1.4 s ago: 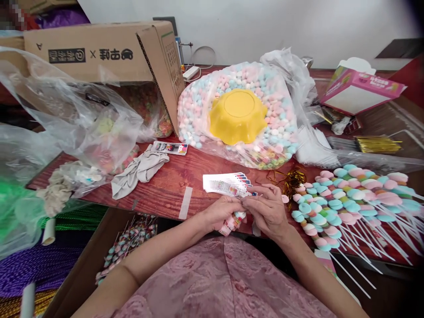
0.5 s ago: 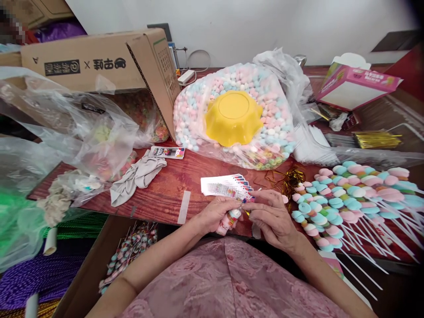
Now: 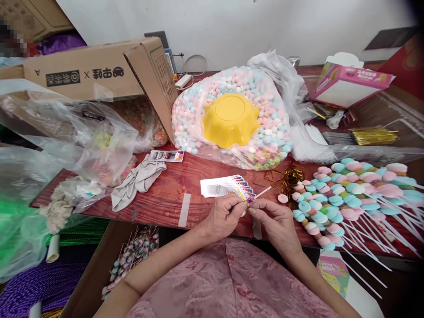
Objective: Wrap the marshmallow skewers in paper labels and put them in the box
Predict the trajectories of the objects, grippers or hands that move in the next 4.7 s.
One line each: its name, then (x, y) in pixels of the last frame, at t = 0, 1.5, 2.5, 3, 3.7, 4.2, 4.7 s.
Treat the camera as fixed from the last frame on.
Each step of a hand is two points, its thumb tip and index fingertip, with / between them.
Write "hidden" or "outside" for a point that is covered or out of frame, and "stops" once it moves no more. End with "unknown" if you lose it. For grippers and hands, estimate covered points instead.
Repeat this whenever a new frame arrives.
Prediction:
wrapped marshmallow skewer: (238, 211) (225, 218) (200, 247) (159, 235) hidden hidden hidden
gold twist tie: (243, 197) (235, 230) hidden hidden hidden hidden hidden
left hand: (247, 204)/(241, 217) (228, 225)/(224, 216) (191, 224)/(194, 207) (163, 235)/(167, 224) (220, 214)/(226, 214) (233, 196)/(236, 196) (234, 198)/(235, 199)
right hand: (250, 209)/(249, 210) (243, 225)/(239, 231) (190, 221)/(191, 220) unknown

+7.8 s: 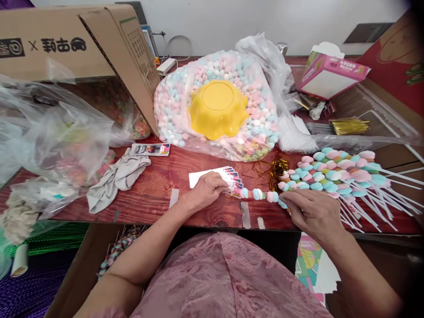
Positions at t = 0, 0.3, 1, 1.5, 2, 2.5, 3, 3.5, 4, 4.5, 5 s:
marshmallow skewer: (258, 194) (253, 192) (236, 196) (229, 189) (228, 190) (224, 197) (226, 200) (226, 196) (220, 203) (212, 198) (212, 203)
printed candy wrapper: (222, 186) (222, 187) (223, 191) (218, 186) (217, 189) (217, 197) (221, 200) (221, 194) (217, 202) (212, 198) (212, 202)
left hand: (224, 187)/(228, 192) (222, 187)/(227, 194) (233, 203)/(233, 182) (216, 187)/(216, 186) (218, 192)/(216, 189) (220, 207)/(220, 201) (229, 220)/(229, 206) (223, 215)/(230, 184) (217, 206)/(222, 200) (217, 207)/(217, 199) (219, 206)/(219, 202)
right hand: (288, 198)/(282, 199) (282, 199)/(277, 198) (263, 207)/(258, 207) (256, 202)/(248, 199) (260, 199)/(250, 195) (256, 202)/(245, 201) (254, 202)/(247, 205) (255, 202)/(246, 200) (245, 205)/(239, 206) (231, 195)/(223, 199) (222, 197)/(220, 202)

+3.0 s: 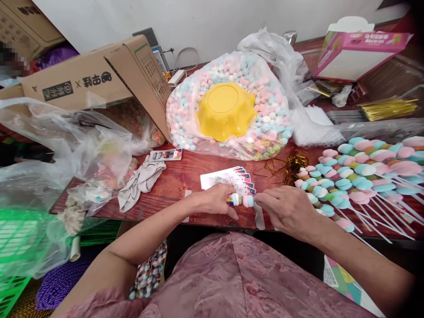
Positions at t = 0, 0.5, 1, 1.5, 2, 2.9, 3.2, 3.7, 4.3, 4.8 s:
marshmallow skewer: (234, 200) (234, 195) (229, 202) (222, 198) (221, 202) (220, 210) (231, 217) (216, 232) (214, 222) (220, 218)
printed candy wrapper: (231, 200) (231, 195) (227, 202) (222, 198) (221, 202) (220, 210) (230, 219) (215, 233) (212, 223) (219, 219)
left hand: (239, 220)/(240, 206) (233, 215)/(239, 184) (227, 206)/(232, 200) (227, 207)/(227, 200) (229, 206)/(229, 202) (226, 180)/(233, 175) (240, 199)/(240, 208) (240, 219)/(232, 230) (235, 211)/(231, 217) (232, 220)/(233, 224)
right hand: (263, 202)/(257, 204) (264, 202)/(254, 200) (255, 205)/(249, 206) (239, 195)/(232, 199) (230, 197)/(229, 202) (231, 188)/(230, 190) (243, 195)/(240, 201) (244, 216)/(228, 214) (240, 205)/(228, 202) (243, 211)/(250, 223)

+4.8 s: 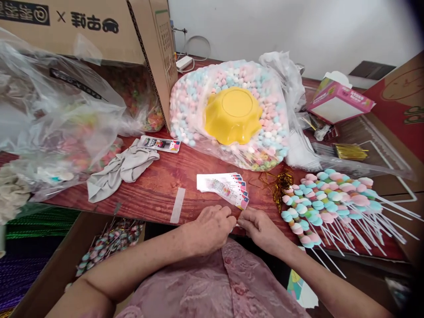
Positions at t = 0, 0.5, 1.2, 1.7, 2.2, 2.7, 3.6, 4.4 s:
marshmallow skewer: (219, 223) (224, 219) (220, 215) (221, 214) (224, 224) (230, 224) (223, 223) (226, 224)
printed candy wrapper: (219, 223) (224, 219) (220, 215) (221, 214) (224, 224) (230, 224) (223, 223) (226, 224)
left hand: (230, 226)/(229, 230) (236, 211)/(232, 221) (233, 201)/(233, 206) (234, 199)/(233, 204) (243, 211)/(238, 216) (239, 227)/(236, 233) (240, 209)/(236, 211) (239, 207)/(236, 210)
right hand: (239, 218)/(244, 230) (255, 189)/(252, 193) (276, 192)/(274, 195) (259, 202)/(256, 203) (262, 213)/(252, 206) (244, 220)/(247, 232) (271, 203)/(266, 206) (260, 199)/(257, 199)

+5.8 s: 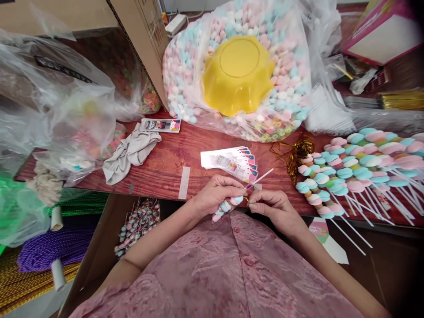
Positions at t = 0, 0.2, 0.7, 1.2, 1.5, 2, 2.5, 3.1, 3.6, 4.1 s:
marshmallow skewer: (226, 208) (227, 202) (230, 204) (231, 204) (234, 207) (220, 225) (236, 190) (241, 208) (175, 212) hidden
printed candy wrapper: (226, 208) (227, 202) (230, 204) (231, 204) (234, 207) (220, 225) (236, 190) (239, 212) (175, 212) hidden
gold twist tie: (246, 201) (263, 187) (239, 184) (250, 184) (252, 191) (252, 242) (249, 213) hidden hidden hidden
left hand: (246, 191)/(245, 194) (246, 187)/(246, 189) (246, 189)/(244, 193) (249, 185)/(244, 192) (259, 197)/(251, 202) (250, 244)/(245, 236) (242, 202)/(236, 195) (263, 187)/(259, 154) unknown
right hand: (250, 204)/(252, 210) (267, 196)/(264, 198) (246, 190)/(238, 182) (254, 194)/(262, 178) (253, 199)/(253, 203) (264, 241)/(248, 235) (257, 206)/(253, 207) (255, 184)/(253, 192) (187, 211)/(186, 213) (345, 190)/(340, 188)

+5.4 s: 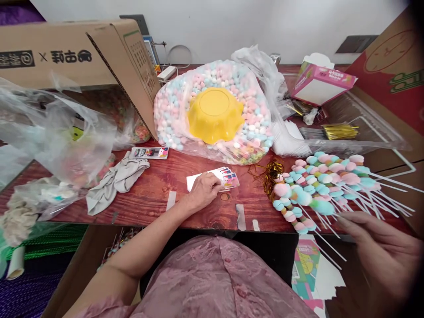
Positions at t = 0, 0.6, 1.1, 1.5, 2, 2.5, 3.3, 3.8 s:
marshmallow skewer: hidden (254, 187) (252, 189) (242, 190) (239, 195) (238, 205) (229, 207) (227, 210)
printed candy wrapper: (219, 184) (216, 182) (216, 183) (220, 186) (220, 195) (225, 209) stops
left hand: (221, 186)/(220, 189) (219, 186)/(218, 189) (221, 187)/(218, 191) (226, 192)/(224, 196) (233, 201)/(226, 199) (237, 219)/(231, 209) (238, 226)/(231, 211) (235, 219)/(227, 209)

